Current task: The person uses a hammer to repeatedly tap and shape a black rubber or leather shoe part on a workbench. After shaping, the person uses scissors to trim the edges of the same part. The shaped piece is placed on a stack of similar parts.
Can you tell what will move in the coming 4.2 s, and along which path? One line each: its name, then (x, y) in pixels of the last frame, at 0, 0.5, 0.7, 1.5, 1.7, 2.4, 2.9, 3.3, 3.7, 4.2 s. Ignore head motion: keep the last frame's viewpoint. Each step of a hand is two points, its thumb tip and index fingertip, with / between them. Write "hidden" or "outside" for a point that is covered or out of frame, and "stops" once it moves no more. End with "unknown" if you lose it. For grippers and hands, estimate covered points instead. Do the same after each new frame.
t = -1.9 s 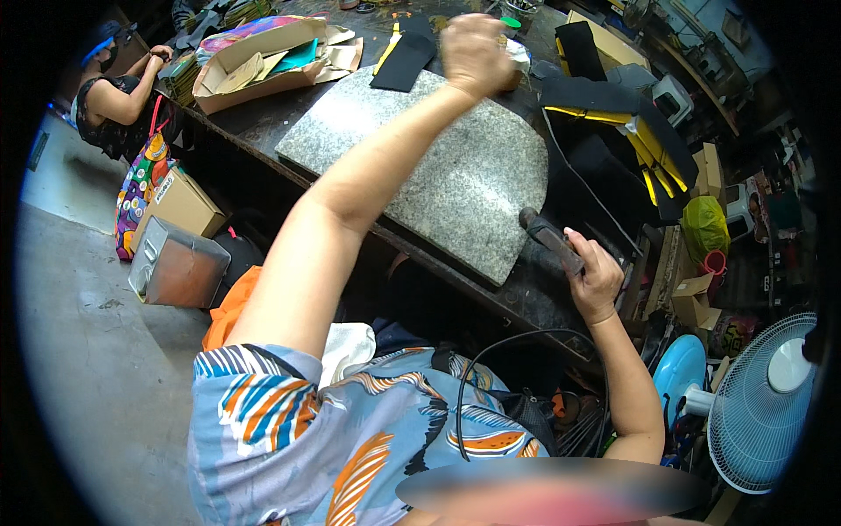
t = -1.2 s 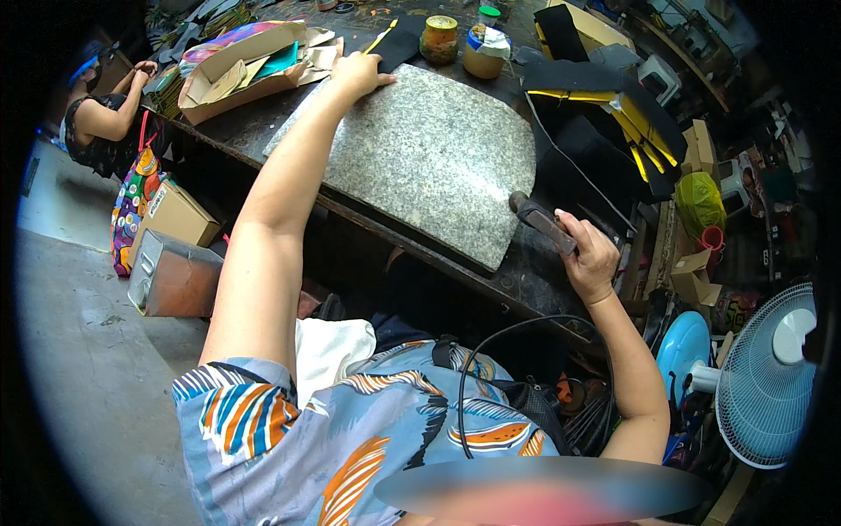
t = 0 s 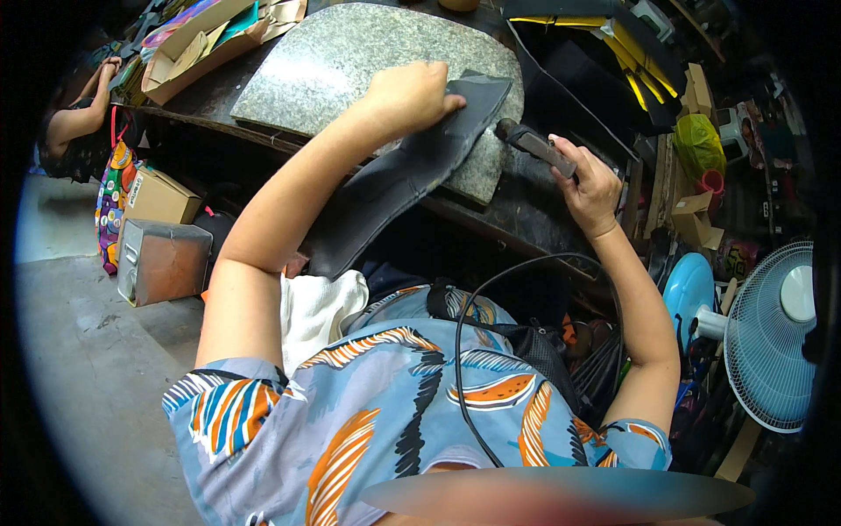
claw hammer: (532, 143) (528, 98) (532, 101) (538, 88) (514, 128) (497, 124) (510, 136) (538, 159) (542, 155) (538, 168)
black and yellow shoe part with grey end: (405, 171) (404, 188) (406, 186) (438, 140) (452, 133) (477, 87) (469, 66) (632, 35) (581, 11) (623, 58)
left hand: (462, 98)/(445, 64) (456, 118)/(449, 86) (458, 109)/(454, 84) (446, 97)/(460, 59) (452, 92)/(469, 54) (472, 44)/(487, 12) (456, 45)/outside (618, 26)/outside (626, 95)/(636, 46) (573, 90)/(581, 45)
right hand: (555, 165)/(554, 135) (545, 131)/(547, 105) (547, 124)/(551, 99) (554, 131)/(556, 103) (531, 152)/(534, 128) (518, 141)/(518, 115) (544, 162)/(536, 130) (559, 176)/(551, 146) (562, 177)/(552, 141) (604, 194)/(602, 173)

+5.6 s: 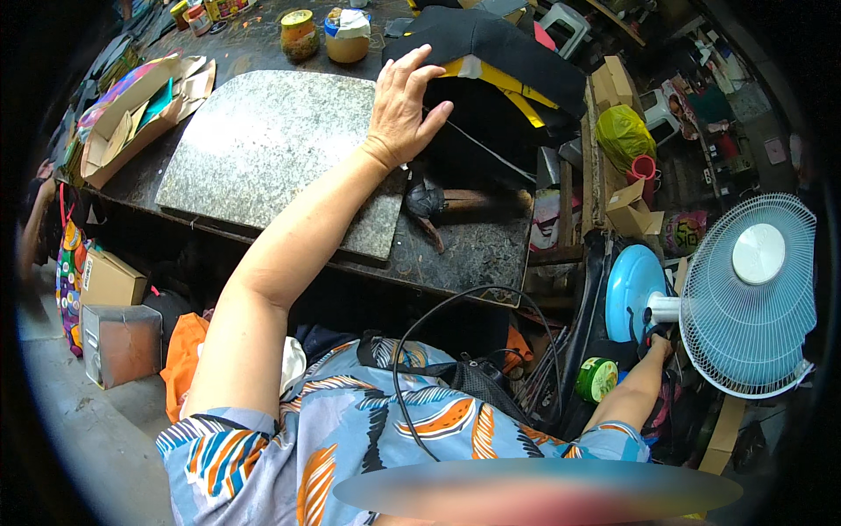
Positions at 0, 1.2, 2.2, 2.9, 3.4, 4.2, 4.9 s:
scissors with red and blue handles: hidden (706, 440) (427, 162) (465, 214) (468, 222) (460, 216) (466, 206)
black and yellow shoe part with grey end: (489, 47) (500, 39) (311, 174) (287, 158) (284, 154) (314, 149) (341, 135)
left hand: (452, 107)/(442, 69) (463, 34)/outside (377, 207)/(384, 187) (362, 190)/(369, 185) (369, 194)/(374, 186) (404, 224)/(409, 222) (349, 205)/(357, 164)
right hand: (651, 336)/(664, 348) (694, 418)/(705, 418) (408, 204)/(416, 170) (461, 255)/(473, 206) (461, 260)/(470, 212) (451, 253)/(460, 207) (452, 242)/(459, 207)

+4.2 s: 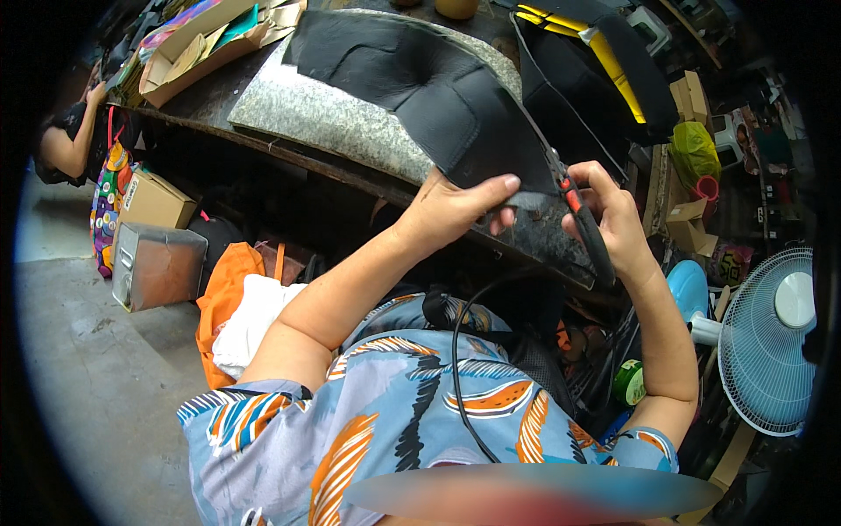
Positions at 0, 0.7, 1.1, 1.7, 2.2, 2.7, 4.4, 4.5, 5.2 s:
scissors with red and blue handles: (566, 187) (573, 178) (597, 212) (585, 208) (597, 222) (574, 193) (554, 178) (554, 179) (557, 163)
black and yellow shoe part with grey end: (434, 87) (466, 79) (441, 88) (417, 88) (426, 93) (450, 115) (488, 191) (488, 192) (501, 223)
left hand: (516, 181)/(518, 181) (468, 148)/(472, 112) (451, 110)/(449, 98) (437, 119)/(428, 98) (454, 130)/(442, 100) (465, 146)/(462, 129) (488, 154)/(492, 137) (488, 154)/(493, 139) (515, 196)/(525, 183)
right hand: (554, 220)/(565, 179) (557, 209)/(563, 178) (557, 206)/(560, 179) (551, 209)/(552, 185) (554, 216)/(551, 184) (549, 214)/(552, 181) (532, 192)/(532, 173) (533, 193)/(531, 175) (541, 170)/(534, 163)

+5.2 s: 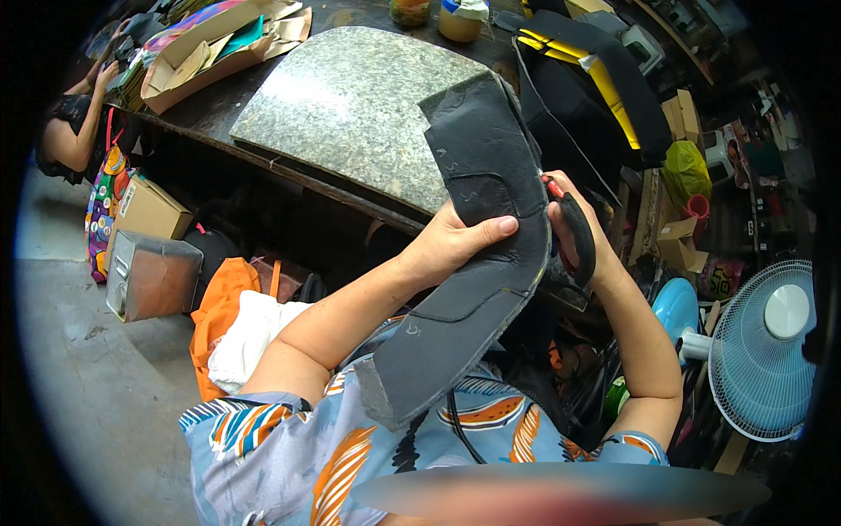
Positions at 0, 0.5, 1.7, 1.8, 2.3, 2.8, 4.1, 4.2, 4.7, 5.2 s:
scissors with red and blue handles: (553, 191) (553, 166) (650, 211) (656, 216) (598, 162) (581, 168) (564, 219) (563, 218) (563, 227) (567, 230)
black and yellow shoe part with grey end: (499, 250) (482, 232) (454, 63) stops
black and yellow shoe part: (605, 58) (605, 58) (549, 132) (546, 129) (512, 169) (506, 193) (367, 83) (367, 84) (366, 86) (388, 87)
left hand: (513, 224)/(522, 210) (493, 209)/(500, 196) (511, 111)/(530, 112) (493, 113)/(515, 111) (454, 184)/(494, 173) (481, 158)/(510, 128) (464, 136)/(444, 107) (464, 139)/(444, 109) (464, 141)/(448, 115) (474, 148)/(456, 119)
right hand: (538, 198)/(531, 190) (559, 173)/(548, 189) (656, 220)/(637, 222) (657, 222)/(636, 219) (577, 211)/(567, 173) (566, 218)/(565, 163) (558, 241)/(555, 217) (556, 242)/(554, 218) (560, 254)/(557, 223) (555, 261)/(563, 231)

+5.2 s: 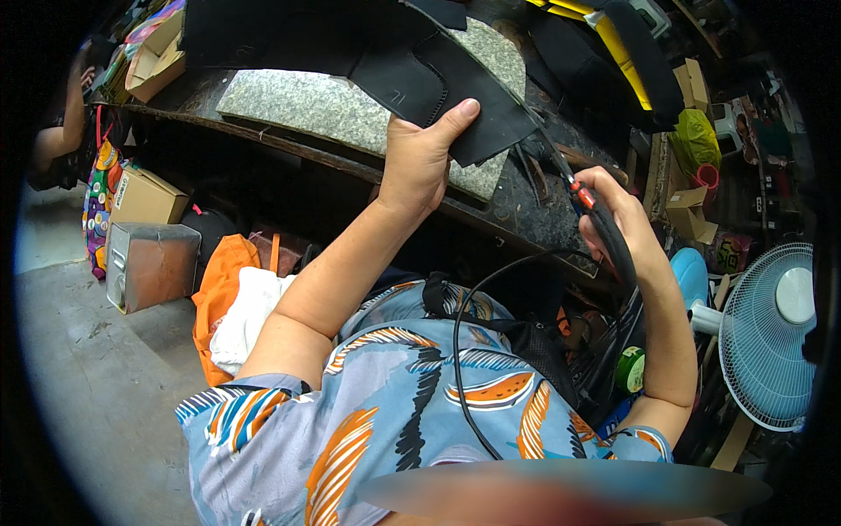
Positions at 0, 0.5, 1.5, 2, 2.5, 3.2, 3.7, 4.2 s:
scissors with red and blue handles: (578, 192) (574, 189) (582, 176) (588, 170) (592, 185) (579, 179) (574, 177) (570, 168)
black and yellow shoe part: (374, 39) (394, 44) (476, 59) (487, 69) (470, 95) (490, 135) (497, 160) (500, 186)
left hand: (475, 104)/(454, 75) (489, 114)/(473, 86) (539, 167)/(538, 144) (405, 58)/(423, 47) (460, 79)/(448, 63) (481, 110)/(473, 98) (500, 136)/(499, 124) (522, 164)/(525, 153)
right hand: (566, 224)/(573, 193) (570, 218)/(568, 186) (573, 186)/(565, 184) (602, 189)/(574, 181) (574, 196)/(567, 183) (568, 191)/(561, 181) (566, 197)/(557, 181) (557, 180)/(554, 169)

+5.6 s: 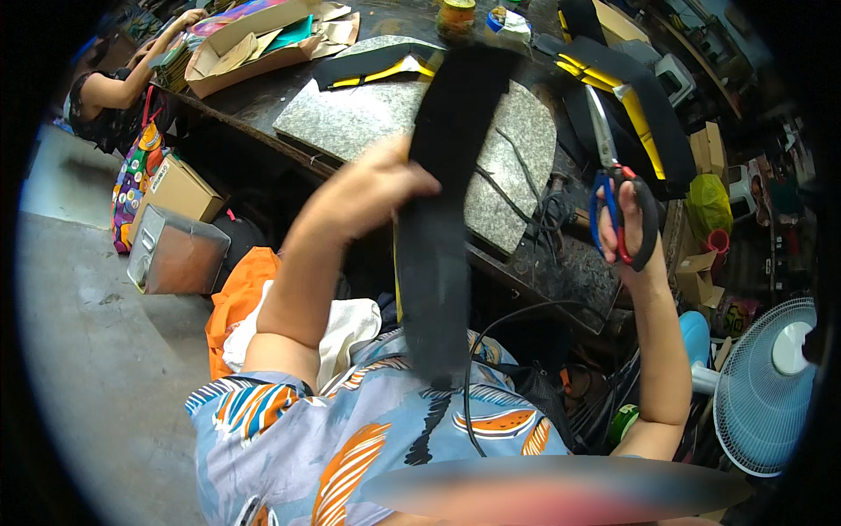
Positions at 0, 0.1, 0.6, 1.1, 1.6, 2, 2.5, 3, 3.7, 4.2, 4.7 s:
scissors with red and blue handles: (615, 176) (632, 183) (674, 231) (692, 236) (693, 234) (605, 186) (604, 211) (603, 252) (593, 267) stops
black and yellow shoe part: (440, 204) (362, 87) (412, 54) (352, 96) stops
black and yellow shoe part: (636, 84) (636, 84) (636, 84) (655, 115) (548, 56) (503, 161) (538, 207) (458, 117) (449, 116) (458, 115) (486, 122)
black and yellow shoe part: hidden hidden hidden hidden (608, 77) (569, 137) stops
left hand: (428, 184)/(430, 159) (346, 74)/(367, 14) (487, 86)/(481, 45) (642, 114)/(678, 83) (539, 10)/outside (457, 101)/(522, 101) (544, 223)/(556, 220) (506, 174)/(498, 145) (499, 172)/(488, 140) (519, 188)/(512, 159) (536, 226)/(536, 202)
right hand: (632, 179)/(598, 195) (649, 190)/(616, 201) (686, 244)/(653, 243) (706, 253)/(669, 240) (702, 260)/(663, 232) (576, 226)/(585, 202) (563, 253)/(587, 212) (626, 281)/(582, 254) (610, 303)/(578, 272) (592, 299)/(578, 267) (576, 290)/(574, 258)

